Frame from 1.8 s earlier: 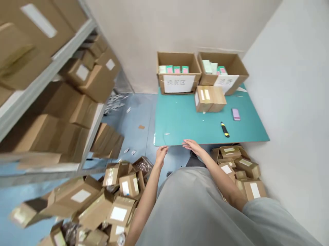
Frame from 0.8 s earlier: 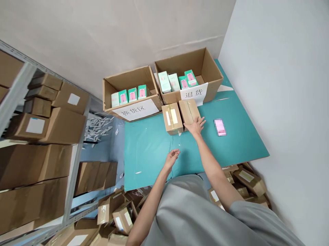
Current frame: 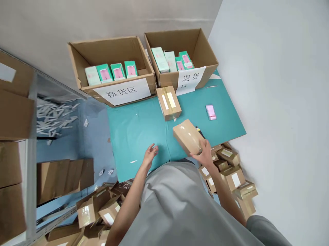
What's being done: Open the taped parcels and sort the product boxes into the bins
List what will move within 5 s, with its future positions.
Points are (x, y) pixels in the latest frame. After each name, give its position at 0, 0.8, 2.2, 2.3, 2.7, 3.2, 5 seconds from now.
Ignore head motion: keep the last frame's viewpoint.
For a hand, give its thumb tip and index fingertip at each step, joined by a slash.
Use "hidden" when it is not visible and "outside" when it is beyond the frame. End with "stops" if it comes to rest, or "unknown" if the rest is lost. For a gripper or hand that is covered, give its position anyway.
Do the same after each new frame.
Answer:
brown parcel with clear tape: (188, 137) (164, 147) (158, 143) (158, 143) (159, 141) (159, 138) (159, 144)
left hand: (158, 147)/(155, 143) (151, 163)/(151, 150) (143, 153)/(142, 152) (142, 152)/(142, 152) (146, 156)/(143, 152) (147, 151)/(146, 147) (142, 149)/(143, 148)
right hand: (191, 153)/(199, 139) (174, 155)/(179, 144) (174, 142)/(175, 142) (174, 142)/(175, 142) (177, 145)/(177, 141) (172, 142)/(173, 139) (174, 139)/(176, 140)

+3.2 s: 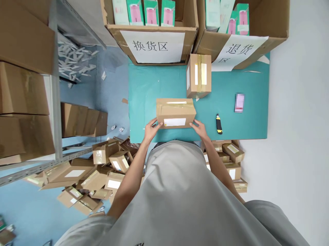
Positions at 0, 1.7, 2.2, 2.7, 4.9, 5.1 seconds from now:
brown parcel with clear tape: (176, 113) (176, 120) (198, 120) (189, 120) (200, 117) (204, 114)
left hand: (162, 123)/(160, 119) (158, 119)/(158, 119) (207, 140)/(213, 132) (194, 135)/(194, 122) (205, 131)/(207, 121) (213, 130)/(217, 120)

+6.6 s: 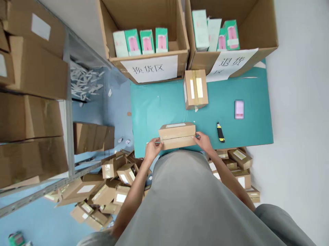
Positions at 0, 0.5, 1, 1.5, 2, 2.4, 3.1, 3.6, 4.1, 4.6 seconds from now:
brown parcel with yellowish tape: (196, 89) (194, 89) (199, 95) (198, 84) stops
black and yellow utility knife: (220, 133) (220, 133) (220, 133) (220, 133) (211, 132) (193, 125) (169, 136) (168, 134) (206, 131) (207, 133)
left hand: (162, 141)/(161, 137) (186, 107)/(184, 100) (186, 98)/(186, 91) (163, 116)/(157, 110) (171, 134)/(160, 122) (167, 139)/(166, 129) (166, 138)/(167, 128) (166, 138)/(167, 128) (166, 137)/(166, 128) (162, 136)/(161, 127)
right hand: (192, 135)/(193, 133) (201, 97)/(203, 96) (187, 102)/(189, 104) (204, 112)/(210, 110) (208, 130)/(208, 127) (190, 126)/(191, 124) (168, 136)/(170, 132) (170, 134)/(170, 132) (200, 131)/(199, 130) (202, 134)/(201, 132)

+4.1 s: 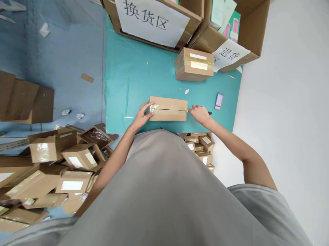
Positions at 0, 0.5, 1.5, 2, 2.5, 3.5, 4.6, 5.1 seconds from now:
brown parcel with clear tape: (168, 109) (165, 110) (153, 106) (165, 109) stops
black and yellow utility knife: (198, 112) (197, 116) (179, 117) (183, 112) (174, 112) (154, 113) hidden (172, 119)
left hand: (154, 113)/(154, 104) (149, 112)/(149, 102) (131, 108)/(128, 100) (150, 109)/(150, 100) (151, 102)/(153, 96) (151, 102)/(153, 97) (150, 105)/(149, 98) (151, 101)/(148, 95)
right hand: (193, 112)/(189, 112) (192, 116)/(190, 114) (177, 113)/(172, 113) (181, 111)/(179, 106) unknown

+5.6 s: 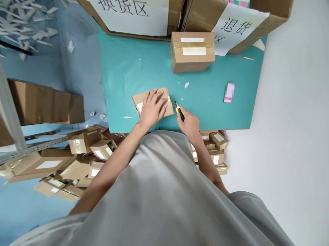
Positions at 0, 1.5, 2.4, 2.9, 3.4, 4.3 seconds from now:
brown parcel with clear tape: (153, 105) (153, 105) (153, 106) (140, 109) (159, 110) (160, 109)
black and yellow utility knife: (179, 111) (171, 108) (181, 122) (172, 107) (185, 105) (152, 113)
left hand: (167, 106)/(169, 100) (166, 109)/(172, 102) (164, 110)/(169, 103) (127, 113)/(131, 102) (138, 113)/(140, 107) (146, 117)/(146, 106)
right hand: (179, 114)/(178, 107) (170, 113)/(174, 106) (179, 124)/(182, 119) (167, 103)/(166, 106) (180, 106)/(180, 113) (150, 115)/(152, 112)

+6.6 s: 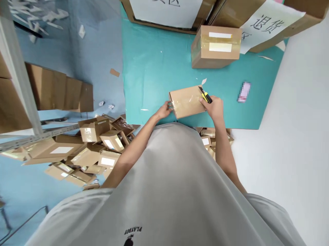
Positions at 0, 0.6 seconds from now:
black and yellow utility knife: (206, 96) (196, 109)
right hand: (199, 98)/(204, 105) (194, 111)/(195, 105)

